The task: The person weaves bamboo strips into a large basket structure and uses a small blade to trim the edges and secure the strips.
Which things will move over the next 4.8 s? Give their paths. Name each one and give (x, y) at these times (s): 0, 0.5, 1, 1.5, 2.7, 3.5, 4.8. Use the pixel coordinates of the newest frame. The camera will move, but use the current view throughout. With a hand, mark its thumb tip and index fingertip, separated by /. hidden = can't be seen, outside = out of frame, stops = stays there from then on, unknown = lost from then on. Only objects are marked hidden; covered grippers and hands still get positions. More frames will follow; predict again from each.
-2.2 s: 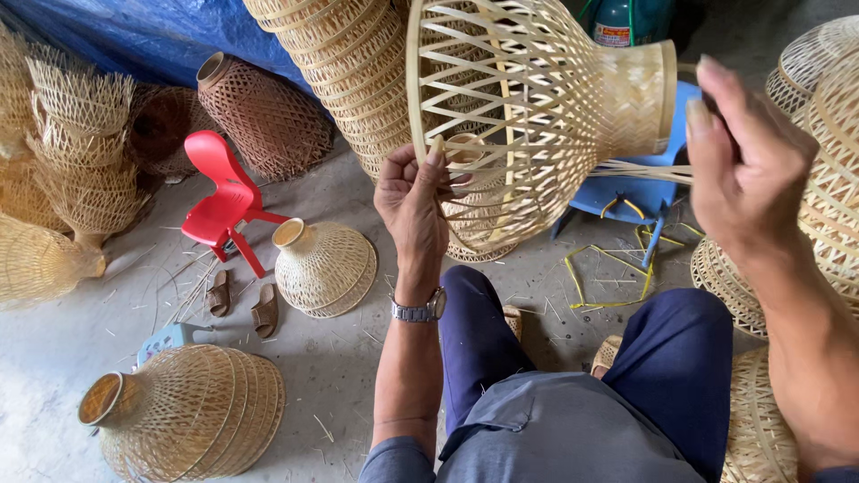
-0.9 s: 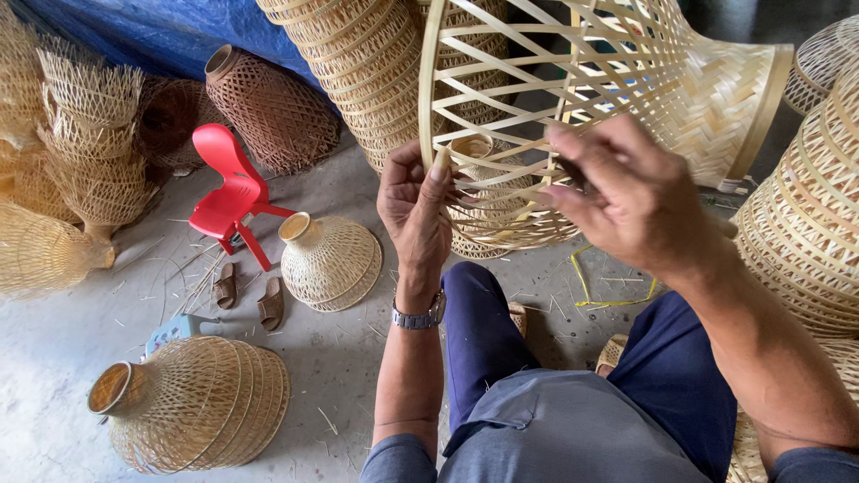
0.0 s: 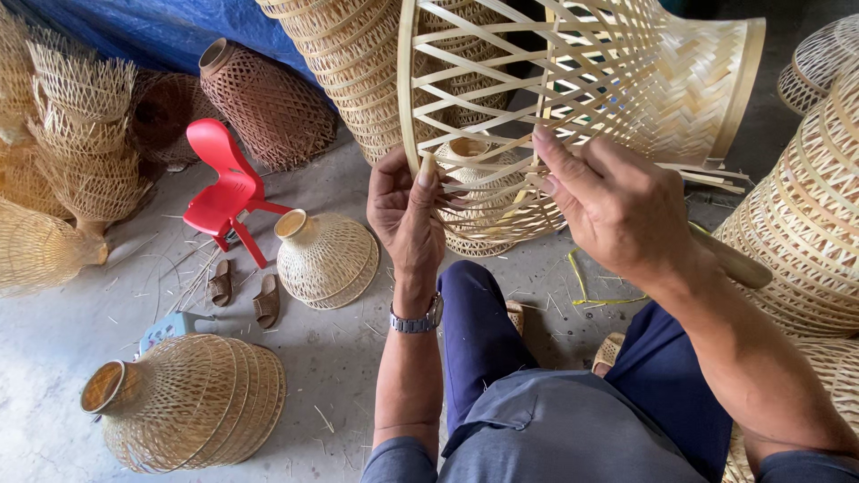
pale woven bamboo basket: (580, 94) (528, 116) (527, 102) (519, 102) (526, 127) (481, 87) (471, 88)
wooden-handled knife: (705, 248) (786, 187) (591, 140) (567, 130) (793, 198) (583, 135) (567, 83)
left hand: (425, 169)/(415, 145) (427, 155)/(420, 133) (392, 157)/(381, 134) (384, 165)/(373, 142) (388, 153)/(386, 138) (350, 185)/(339, 163) (368, 210)/(354, 190)
right hand: (538, 185)/(537, 128) (605, 121)/(570, 85) (576, 162)/(609, 84) (555, 163)/(566, 88) (624, 150)/(582, 122) (566, 154)/(600, 73) (552, 108)/(572, 32)

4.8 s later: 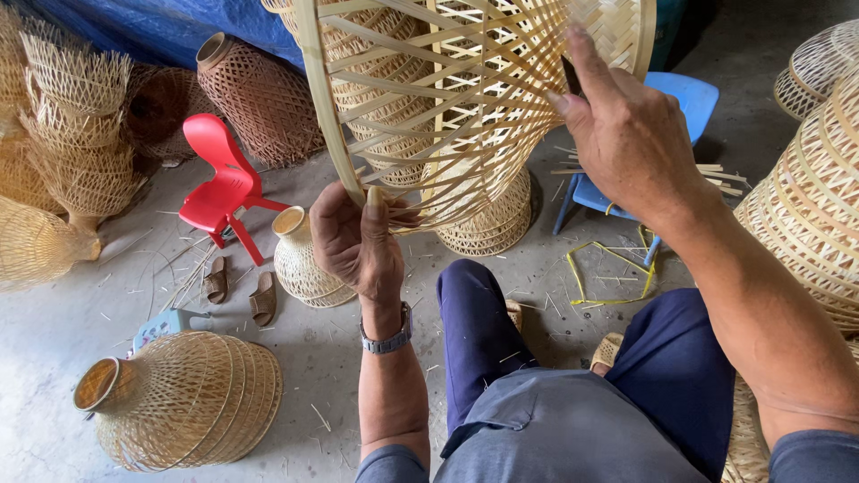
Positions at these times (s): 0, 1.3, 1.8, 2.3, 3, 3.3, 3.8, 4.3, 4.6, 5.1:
pale woven bamboo basket: (476, 81) (478, 81) (513, 70) (486, 65) (441, 88) (472, 96) (521, 76) (513, 76) (507, 74) (533, 75)
wooden-handled knife: (572, 78) hidden (619, 213) (676, 182) (678, 202) (604, 107) (590, 140) (592, 180) (591, 195) (625, 162)
left hand: (371, 203)/(357, 183) (379, 159)/(367, 143) (435, 158)/(415, 136) (406, 167)/(390, 149) (327, 196)/(319, 177) (344, 196)/(340, 180) (498, 146)/(467, 129) (511, 146)/(478, 121) (502, 145)/(471, 129) (428, 156)/(386, 144)
right hand: (556, 103)/(578, 26) (575, 70)/(570, 43) (606, 30)/(607, 2) outside (603, 99)/(616, 71) (559, 133)/(595, 125) (561, 137)/(600, 145) (557, 171)/(600, 178) (553, 180)/(599, 194) (580, 153)/(619, 159)

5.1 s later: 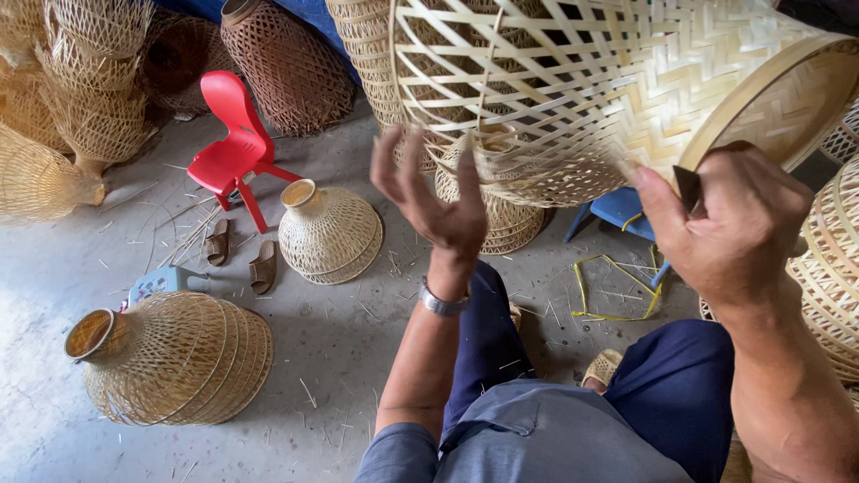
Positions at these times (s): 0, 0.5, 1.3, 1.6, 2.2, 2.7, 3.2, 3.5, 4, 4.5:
pale woven bamboo basket: (604, 83) (609, 87) (611, 87) (612, 96) (623, 105) (628, 90) (681, 107) (652, 119) (682, 116) (682, 106)
wooden-handled knife: (689, 188) (713, 175) (704, 201) (708, 180) (755, 165) (833, 134) (809, 92) outside outside outside
left hand: (478, 152)/(441, 134) (416, 129)/(385, 96) (403, 113)/(396, 84) (423, 120)/(432, 117) (443, 131)/(450, 130) (457, 165)/(466, 148) (573, 166)/(555, 130) (470, 143)/(495, 144) (487, 136)/(512, 127) (483, 132)/(503, 127)
right hand: (640, 172)/(682, 184) (662, 169)/(709, 180) (671, 172)/(707, 179) (669, 176)/(705, 169) (702, 149)/(738, 137) (780, 130)/(797, 107) (761, 85)/(786, 53) (819, 80)/(821, 45) (851, 72)/(849, 55) (833, 79)/(858, 38)

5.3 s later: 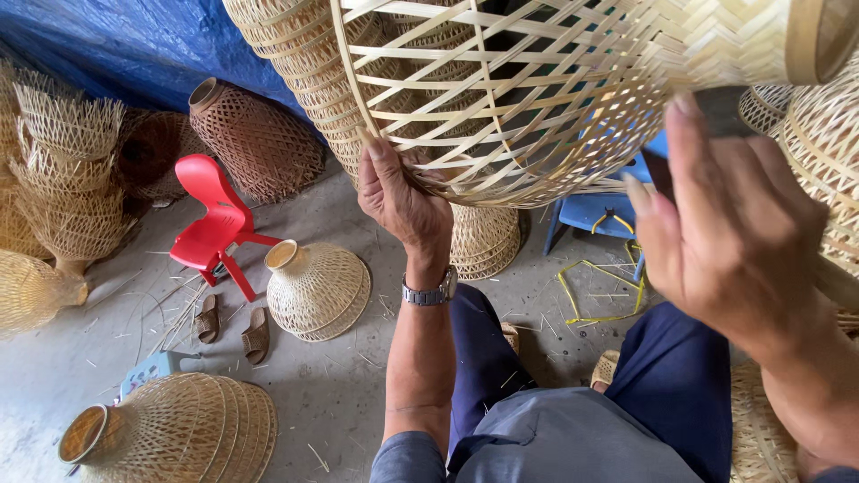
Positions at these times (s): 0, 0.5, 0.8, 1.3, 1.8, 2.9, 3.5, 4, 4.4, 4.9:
pale woven bamboo basket: (564, 74) (542, 74) (539, 75) (552, 79) (558, 81) (533, 81) (541, 93) (571, 96) (564, 107) (573, 113)
wooden-handled knife: (660, 174) (610, 109) (610, 97) (644, 190) (675, 275) (607, 201) (750, 62) (740, 78) (716, 114) (720, 141)
left hand: (369, 148)/(389, 133) (362, 160)/(383, 148) (364, 160)/(386, 152) (364, 160)/(386, 147) (364, 155)/(382, 135) (342, 149)/(360, 137) (337, 136)/(355, 122) (430, 153)/(402, 136) (503, 150)/(490, 137) (504, 162)/(500, 145)
right hand: (644, 190)/(688, 97) (583, 129)/(643, 44) (587, 123)/(645, 29) (590, 124)/(592, 63) (650, 123)/(662, 87) (591, 215)/(611, 148) (671, 116)/(686, 73) (677, 111)/(666, 82) (660, 132)/(688, 106) (675, 155)/(700, 136)

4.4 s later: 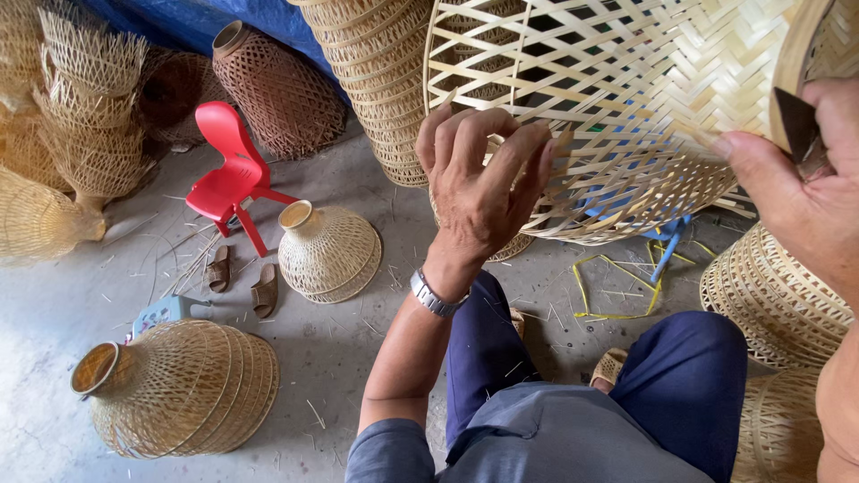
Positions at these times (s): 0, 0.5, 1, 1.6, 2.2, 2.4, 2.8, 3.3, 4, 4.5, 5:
pale woven bamboo basket: (624, 101) (635, 108) (643, 107) (646, 91) (634, 93) (640, 94) (656, 101) (652, 111) (631, 106) (653, 120) (634, 146)
wooden-handled knife: (797, 126) (797, 157) (753, 176) (769, 190) (780, 190) (782, 193) (779, 214) (729, 242) (761, 204) (779, 230) (764, 259)
left hand: (550, 141)/(539, 126) (550, 155)/(551, 136) (578, 147)/(573, 133) (435, 117)/(396, 89) (441, 144)/(449, 140) (446, 151)/(455, 145) (460, 124)/(479, 147) (429, 115)/(466, 106) (447, 151)/(455, 148) (464, 101)/(452, 67) outside/(525, 7)
right hand: (727, 140)/(764, 113) (740, 167)/(773, 148) (718, 172)/(765, 159) (731, 178)/(775, 179) (707, 174)/(736, 187) (727, 167)/(745, 186) (734, 191)/(751, 206) (711, 212)/(731, 225) (708, 196)/(728, 178) (732, 210)/(741, 210) (720, 237)/(739, 229)

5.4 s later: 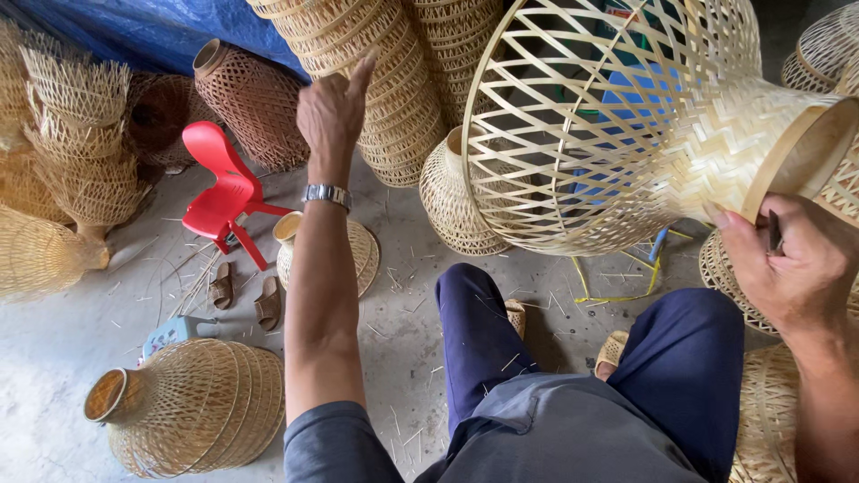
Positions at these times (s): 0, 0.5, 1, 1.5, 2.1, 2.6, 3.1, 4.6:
pale woven bamboo basket: (644, 123) (644, 102) (639, 84) (652, 102) (671, 142) (670, 113) (573, 72) (574, 78)
wooden-handled knife: (774, 233) (745, 235) (774, 202) (818, 195) (855, 88) (728, 114) (600, 140) (727, 236)
left hand: (360, 65)/(343, 106) (456, 73)/(473, 83) (456, 117)/(477, 121) (484, 88)/(475, 66) (486, 103)/(499, 98) (477, 96)/(487, 83) (491, 124)/(486, 92) (423, 165)/(415, 134)
right hand: (724, 212)/(741, 212) (706, 206)/(742, 232) (727, 174)/(742, 180) (753, 171)/(761, 181) (784, 107)/(771, 82) (815, 113)/(791, 121) (573, 145)/(593, 72) (694, 107)/(724, 71)

